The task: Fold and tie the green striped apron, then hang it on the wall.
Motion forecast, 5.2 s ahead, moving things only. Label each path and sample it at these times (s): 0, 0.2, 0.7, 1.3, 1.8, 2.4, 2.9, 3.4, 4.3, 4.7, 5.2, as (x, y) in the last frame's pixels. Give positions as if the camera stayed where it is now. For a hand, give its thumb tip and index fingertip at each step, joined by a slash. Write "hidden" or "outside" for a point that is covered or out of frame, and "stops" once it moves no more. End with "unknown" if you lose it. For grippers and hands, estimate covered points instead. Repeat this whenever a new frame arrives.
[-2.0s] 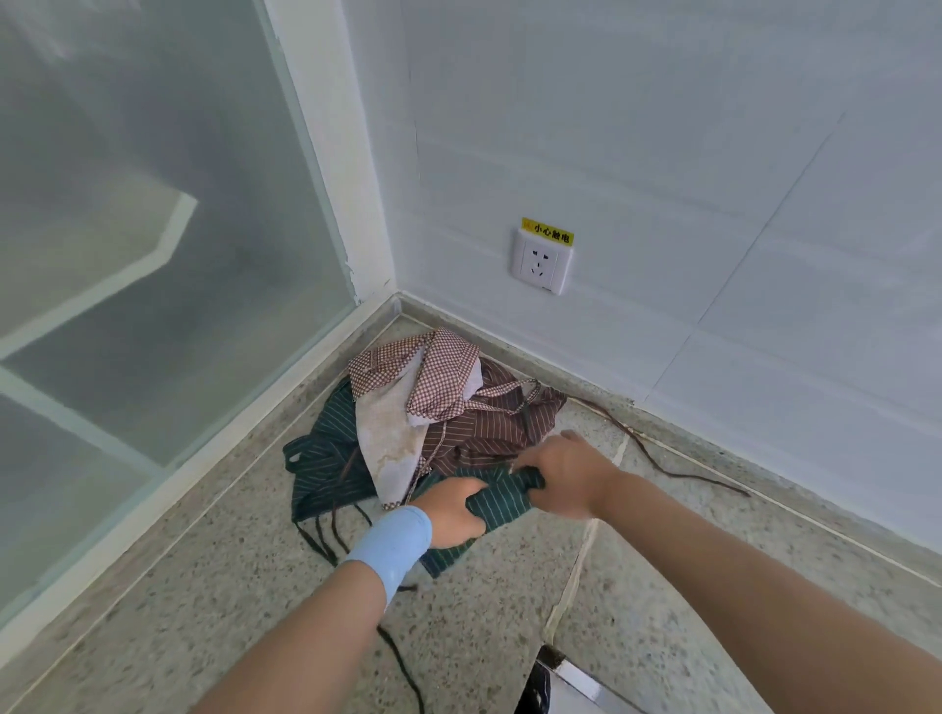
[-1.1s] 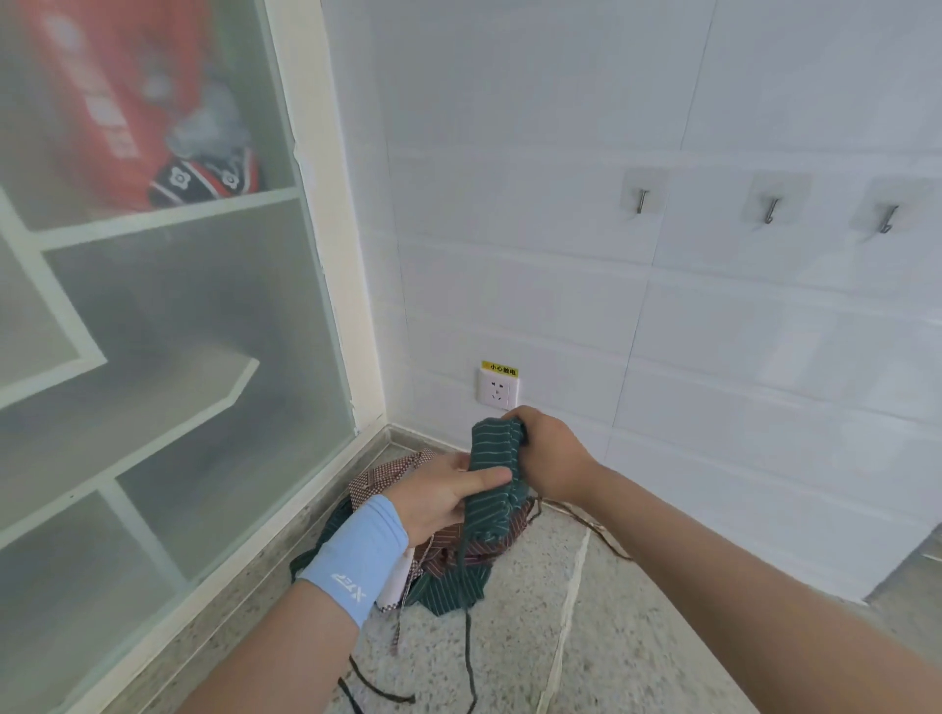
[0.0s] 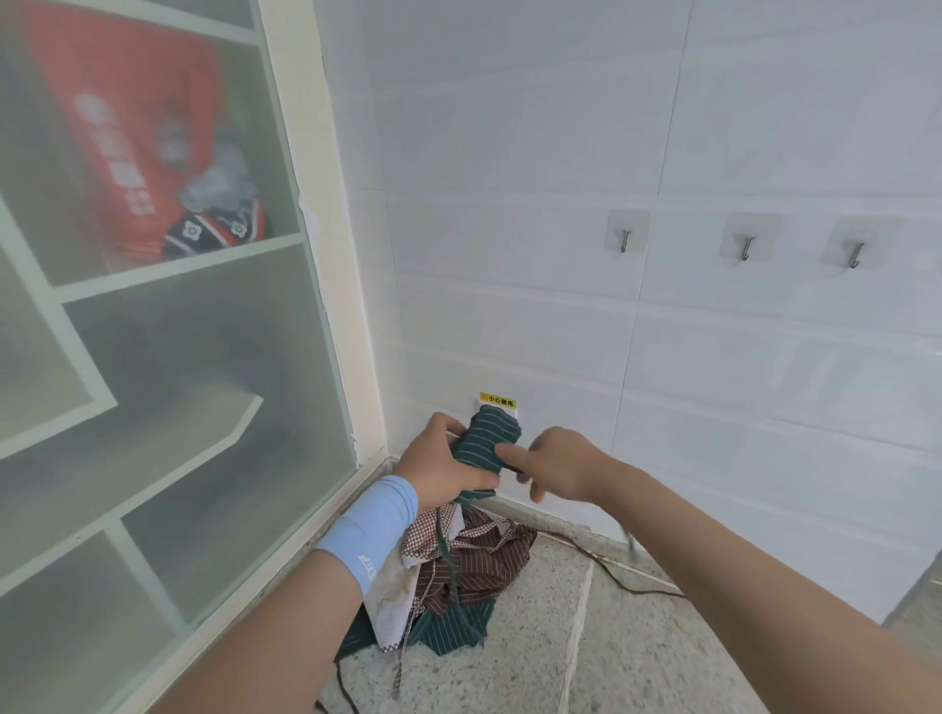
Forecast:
green striped apron: (484, 449) (474, 462) (508, 508) (485, 457) (479, 457) (486, 530) (441, 513) (487, 547) (505, 674) (521, 683) (515, 690)
left hand: (501, 483)/(467, 432) (476, 500)/(468, 447) (510, 487)/(510, 500) (469, 432)/(487, 446) (458, 430)/(483, 443) (471, 492)/(459, 517) (414, 487)/(424, 513) (472, 537)/(480, 554) (499, 645)/(499, 669) (514, 647)/(509, 673) (514, 662)/(515, 671)
right hand: (497, 447)/(521, 486) (517, 450)/(506, 459) (494, 446)/(486, 459) (463, 534)/(454, 546) (475, 535)/(470, 546) (498, 475)/(504, 481) (487, 523)/(484, 544) (498, 508)/(480, 536) (504, 637)/(522, 632) (531, 664)/(520, 657) (514, 649)/(512, 657)

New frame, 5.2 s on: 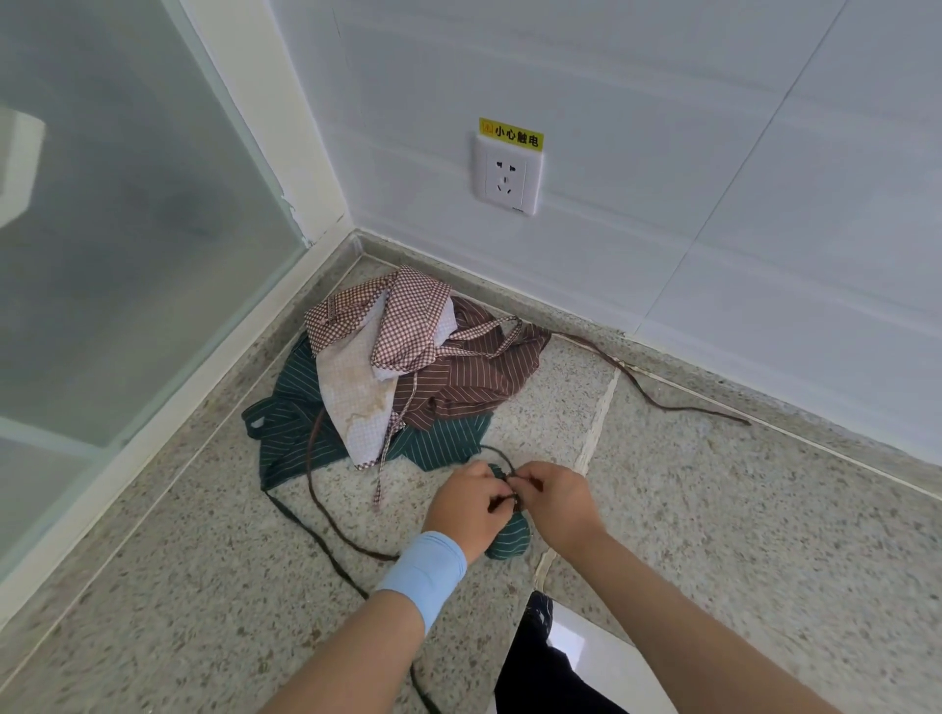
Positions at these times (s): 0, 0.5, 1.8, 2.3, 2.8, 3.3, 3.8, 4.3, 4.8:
green striped apron: (511, 521) (509, 523) (510, 513) (511, 500) (504, 498) (504, 498) (514, 523) (513, 528) (502, 516)
left hand: (511, 495)/(512, 500) (501, 495)/(502, 485) (483, 504)/(490, 523) (499, 480)/(481, 512) (475, 492)/(485, 513) (478, 488)/(449, 511) (521, 480)/(519, 485) (508, 479)/(502, 493) (511, 510)/(509, 533)
right hand: (513, 479)/(510, 488) (510, 513)/(507, 517) (534, 507)/(530, 511) (534, 490)/(529, 492) (523, 488)/(524, 496) (533, 498)/(534, 506) (528, 491)/(516, 486) (518, 490)/(521, 504) (510, 499)/(511, 509)

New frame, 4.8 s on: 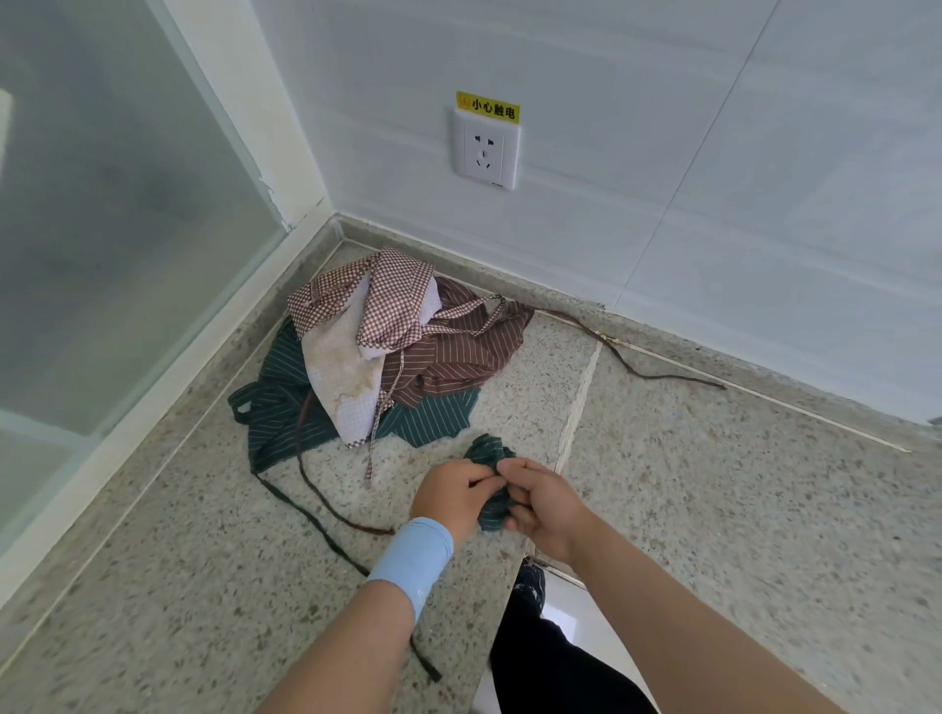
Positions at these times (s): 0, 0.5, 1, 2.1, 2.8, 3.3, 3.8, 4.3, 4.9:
green striped apron: (493, 483) (507, 501) (498, 489) (510, 485) (516, 478) (543, 413) (742, 147) outside outside
left hand: (501, 477)/(501, 499) (518, 462)/(501, 481) (503, 472)/(501, 481) (495, 468)/(503, 488) (488, 468)/(499, 478) (549, 438)/(539, 418) (805, 130)/(792, 60) outside outside
right hand: (500, 467)/(502, 476) (527, 454)/(523, 459) (511, 488)/(515, 492) (530, 484)/(538, 507) (543, 482)/(536, 496) (559, 434)/(553, 441) outside/(865, 18) outside outside

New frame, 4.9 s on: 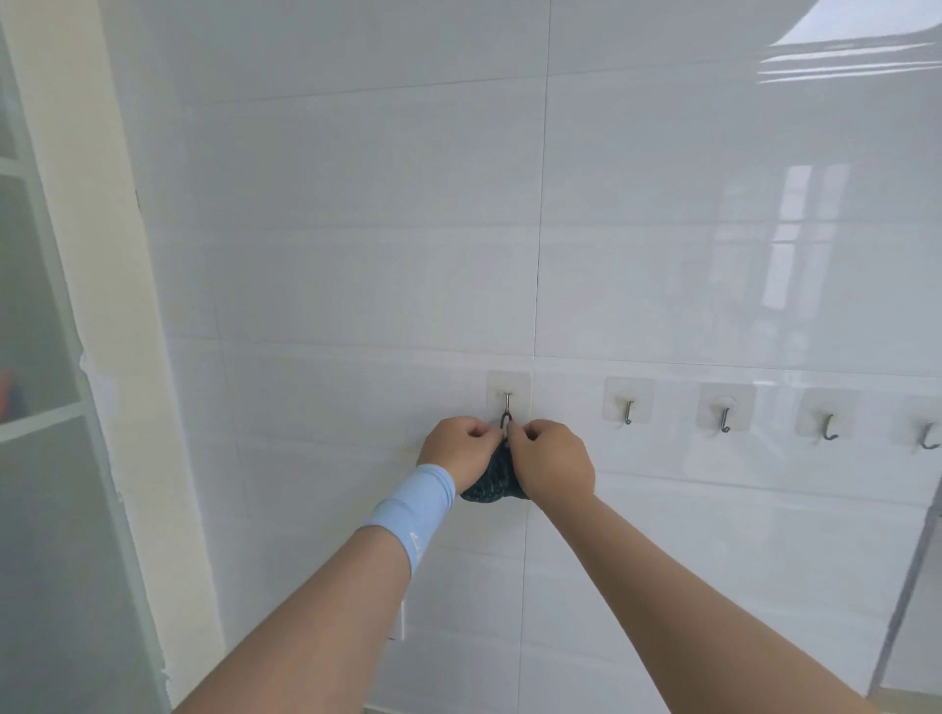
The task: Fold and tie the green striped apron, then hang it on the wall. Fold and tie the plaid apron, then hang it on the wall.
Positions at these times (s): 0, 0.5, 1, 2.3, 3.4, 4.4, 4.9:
left hand: (498, 428)/(497, 448) (470, 510)/(461, 482) outside outside (278, 667)/(276, 683) outside/(388, 705) (305, 580)/(357, 592)
right hand: (519, 426)/(517, 452) (527, 499)/(529, 460) outside outside outside/(403, 711) (372, 650)/(356, 616) outside

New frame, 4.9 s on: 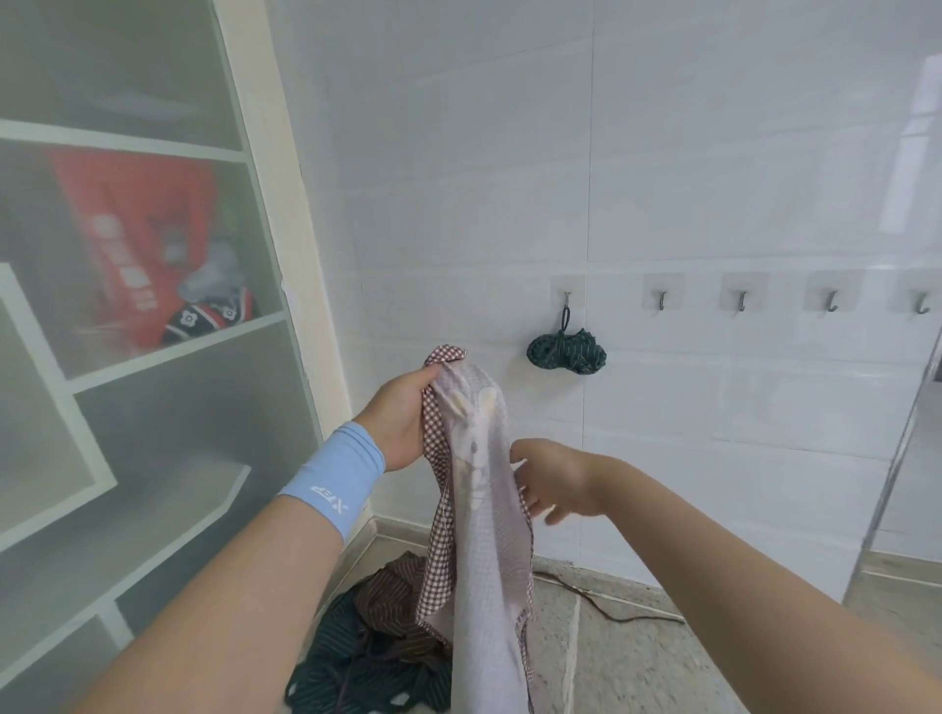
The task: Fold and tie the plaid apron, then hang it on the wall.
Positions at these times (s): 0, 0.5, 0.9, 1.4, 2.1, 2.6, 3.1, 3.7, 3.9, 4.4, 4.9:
red and white plaid apron: (478, 545) (477, 577) (446, 618) (456, 634) (462, 649) (468, 686) (470, 663) (466, 669) (467, 692) outside (482, 707)
left hand: (446, 370)/(473, 383) (373, 403)/(369, 423) (325, 463)/(336, 483) (350, 453)/(362, 453) (390, 565)/(386, 525) (412, 622)/(396, 640) (417, 551)/(406, 528) (423, 573)/(423, 567) (420, 667)/(427, 645) (433, 662)/(437, 641) (413, 604)/(424, 587)
right hand: (506, 462)/(502, 500) (512, 403)/(510, 406) (523, 452)/(539, 451) (502, 454)/(498, 460) (481, 560)/(474, 520) (472, 626)/(469, 610) (481, 556)/(459, 532) (490, 566)/(478, 566) (496, 657)/(481, 641) (498, 657)/(491, 628) (511, 609)/(493, 594)

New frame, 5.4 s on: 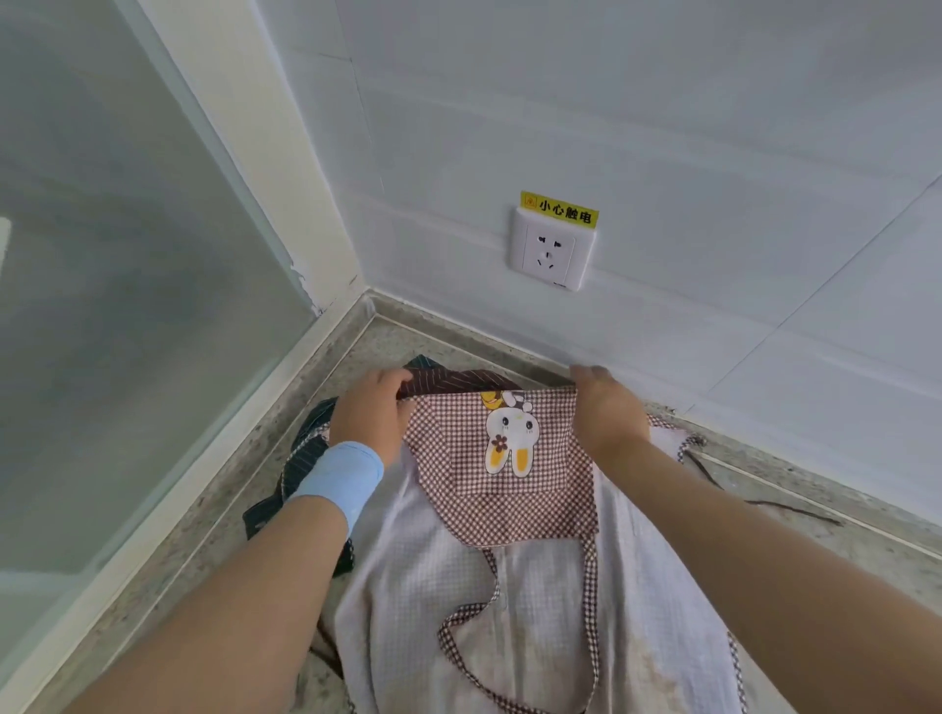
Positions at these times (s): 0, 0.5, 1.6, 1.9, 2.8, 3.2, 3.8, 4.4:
red and white plaid apron: (523, 556) (529, 589) (496, 692) (509, 713) (559, 648) (553, 602) (565, 583) (558, 554)
left hand: (408, 397)/(407, 379) (328, 587)/(326, 586) outside/(310, 706) outside (404, 551)/(413, 506) (371, 512)/(363, 518) (486, 467)/(469, 434) (454, 409)/(453, 431)
right hand: (597, 407)/(576, 377) (433, 652)/(428, 623) outside outside (486, 598)/(466, 569) (454, 562)/(448, 484) (585, 452)/(607, 423) (530, 423)/(524, 428)

